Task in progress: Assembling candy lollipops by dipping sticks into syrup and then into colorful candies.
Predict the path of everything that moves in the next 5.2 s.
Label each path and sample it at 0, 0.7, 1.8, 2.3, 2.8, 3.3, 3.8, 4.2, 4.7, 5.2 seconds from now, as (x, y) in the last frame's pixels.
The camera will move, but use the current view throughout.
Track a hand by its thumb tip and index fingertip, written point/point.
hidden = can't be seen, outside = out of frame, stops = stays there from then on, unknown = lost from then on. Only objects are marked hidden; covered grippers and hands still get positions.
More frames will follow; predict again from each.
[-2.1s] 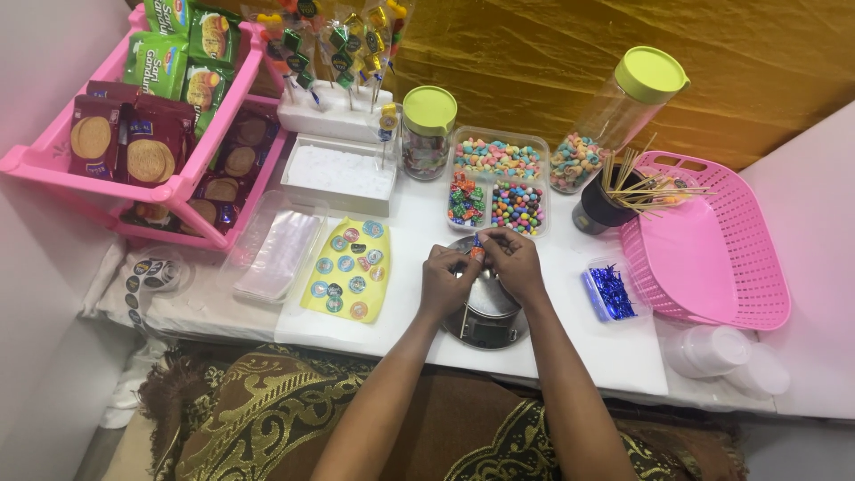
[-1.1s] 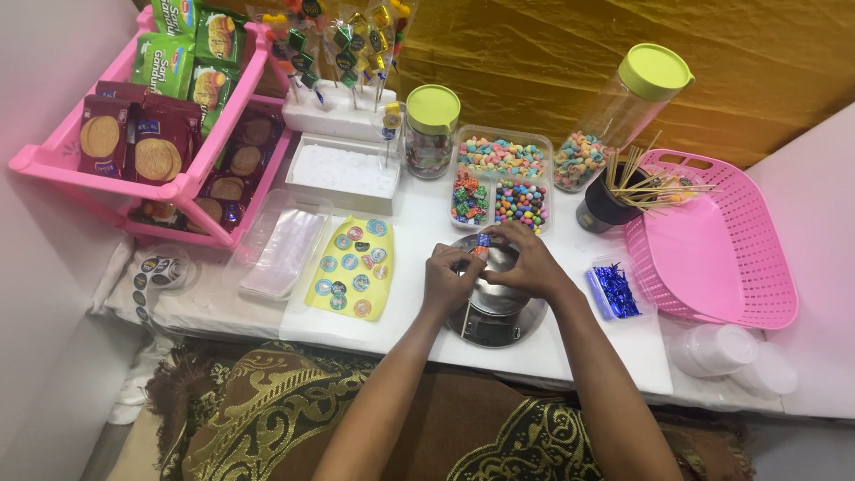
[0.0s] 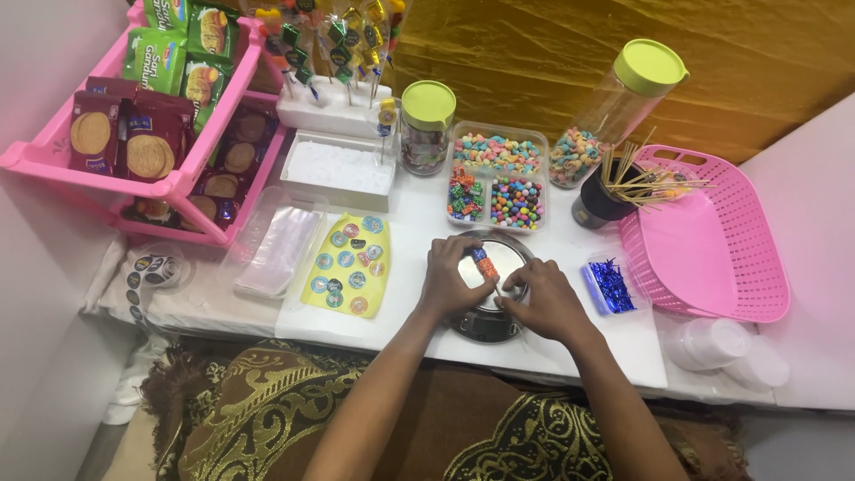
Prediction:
wooden skewer with orange and blue candies: (490, 274) (503, 266) (507, 267) (506, 266) (508, 265) (496, 257) stops
left hand: (501, 280)/(481, 246) (482, 273)/(484, 257) (485, 273)/(486, 258) (486, 274)/(486, 257) (489, 277)/(486, 262) (485, 281)/(485, 271) (491, 298)/(491, 253) (491, 295)/(493, 253) (499, 293)/(495, 251) (498, 297)/(495, 253)
right hand: (503, 304)/(510, 292) (529, 276)/(527, 272) (522, 274)/(525, 270) (523, 273)/(527, 271) (525, 265)/(531, 262) (488, 295)/(506, 248) (493, 294)/(503, 249) (494, 294)/(499, 251) stops

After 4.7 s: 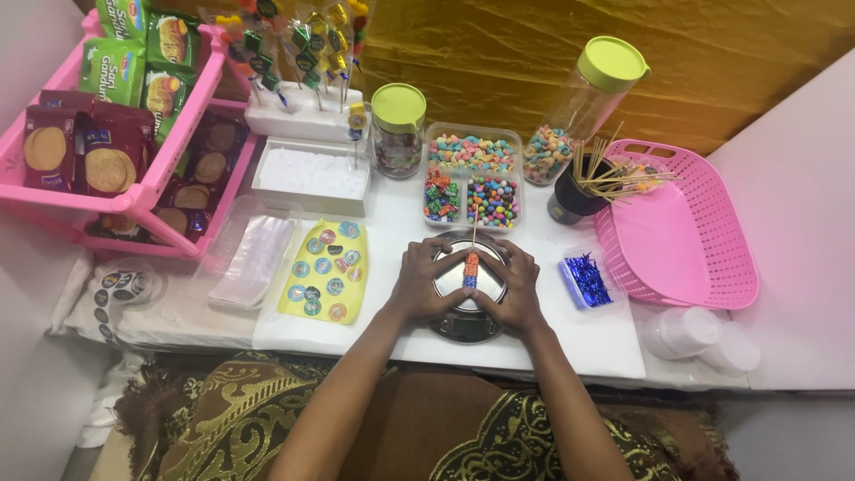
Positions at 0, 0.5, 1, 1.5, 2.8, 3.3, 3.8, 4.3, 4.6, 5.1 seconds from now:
left hand: (474, 293)/(469, 251) (473, 297)/(470, 253) (472, 296)/(469, 253) (472, 297)/(468, 255) (460, 271)/(462, 248) stops
right hand: (464, 295)/(472, 250) (464, 295)/(471, 250) (466, 297)/(471, 252) (467, 298)/(472, 255) (481, 281)/(486, 253) (486, 277)/(489, 256) (485, 279)/(489, 257) (487, 279)/(489, 262) (480, 284)/(492, 267) (473, 278)/(476, 258)

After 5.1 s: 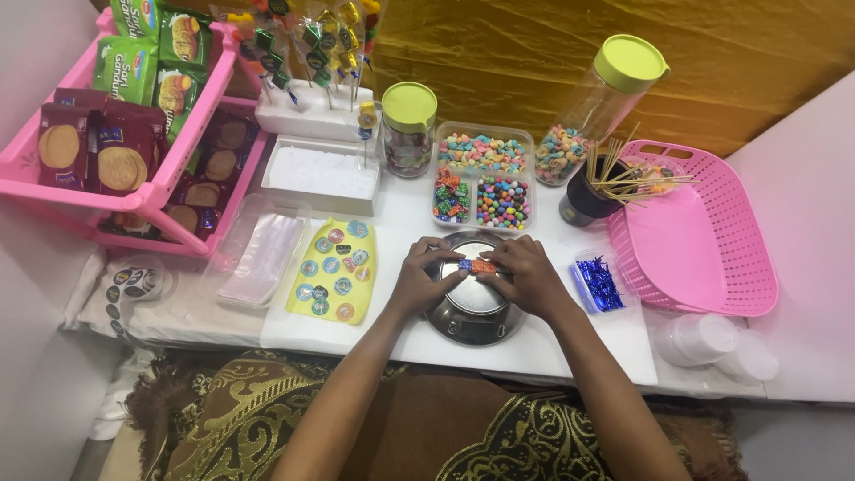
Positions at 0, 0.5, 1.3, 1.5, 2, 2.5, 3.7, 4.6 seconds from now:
left hand: (467, 275)/(465, 257) (468, 274)/(464, 257) (470, 276)/(463, 253) (468, 273)/(464, 257) (466, 275)/(461, 260) (462, 270)/(455, 267) stops

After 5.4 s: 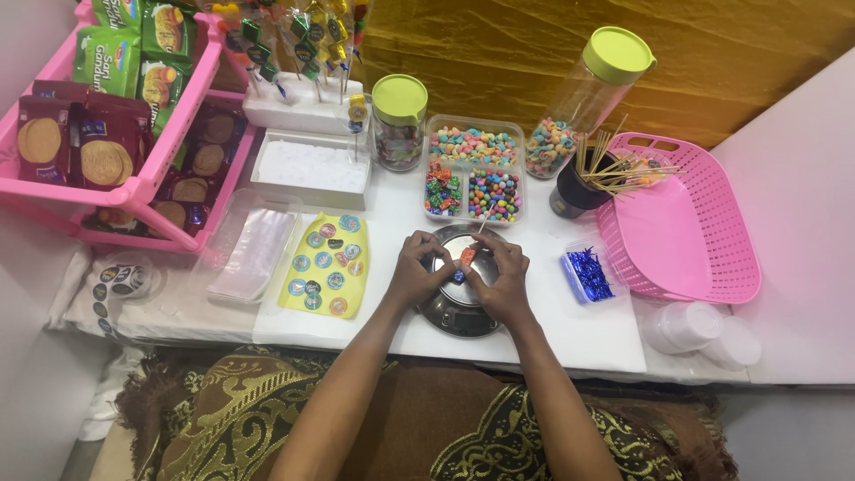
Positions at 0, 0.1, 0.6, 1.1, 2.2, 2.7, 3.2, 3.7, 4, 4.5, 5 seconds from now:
left hand: (458, 264)/(448, 265) (459, 264)/(447, 265) (457, 266)/(449, 264) (464, 286)/(462, 244) (466, 284)/(463, 251) (469, 290)/(459, 258) (463, 274)/(457, 255) (442, 245)/(448, 247) (437, 241)/(443, 243) (328, 206)/(327, 208) (283, 247)/(260, 234)
right hand: (461, 270)/(472, 237) (462, 271)/(472, 238) (454, 282)/(475, 237) (454, 288)/(482, 233) (462, 292)/(478, 243) (474, 265)/(482, 244) (486, 266)/(483, 262) (501, 265)/(506, 273) (508, 263)/(508, 268) stops

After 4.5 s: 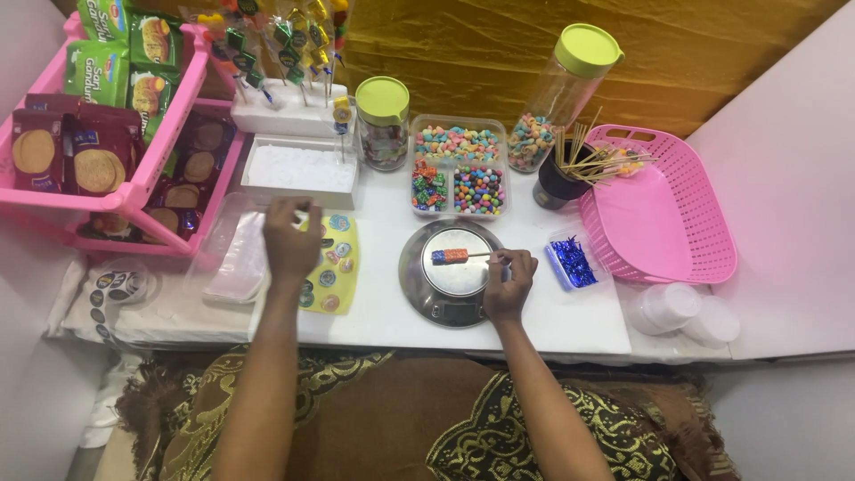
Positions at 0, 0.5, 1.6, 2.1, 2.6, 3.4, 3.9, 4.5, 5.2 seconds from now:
small clear plastic bag: hidden hidden hidden (234, 228) (213, 218) (262, 212) (399, 230) (453, 235) (434, 235)
left hand: (314, 204)/(313, 206) (272, 248)/(249, 236) (272, 243)/(256, 253) (240, 230)/(231, 235) (230, 238)/(194, 219) (279, 191)/(279, 203) (413, 231)/(406, 233) (431, 234)/(441, 227) (417, 233)/(418, 242)
right hand: (493, 256)/(491, 260) (496, 256)/(492, 263) (498, 255)/(492, 272) (497, 254)/(491, 272) (498, 253)/(492, 272) (496, 254)/(490, 270) (496, 253)/(490, 267) (484, 247)/(497, 238) (466, 235)/(477, 259)

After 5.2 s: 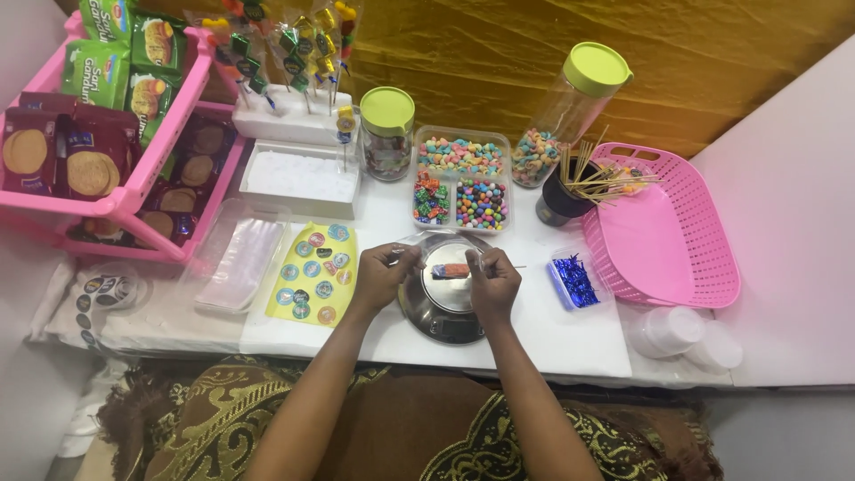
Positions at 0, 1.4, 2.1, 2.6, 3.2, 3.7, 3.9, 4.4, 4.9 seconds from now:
small clear plastic bag: (436, 250) (419, 262) (420, 251) (415, 258) (408, 273) (406, 276) (404, 260) (420, 236) (417, 233)
left hand: (419, 248)/(420, 257) (374, 240)/(390, 250) (383, 243)/(398, 235) (375, 244)/(385, 237) (365, 241)/(377, 232) (371, 244)/(382, 247) (370, 242)/(380, 248) (405, 249)/(426, 217) (423, 226)/(421, 218)
right hand: (469, 250)/(478, 275) (461, 270)/(466, 268) (441, 274)/(448, 252) (438, 276)/(451, 250) (432, 280)/(444, 256) (435, 280)/(434, 274) (429, 284)/(437, 274) (447, 273)/(439, 256) (440, 273)/(441, 248)

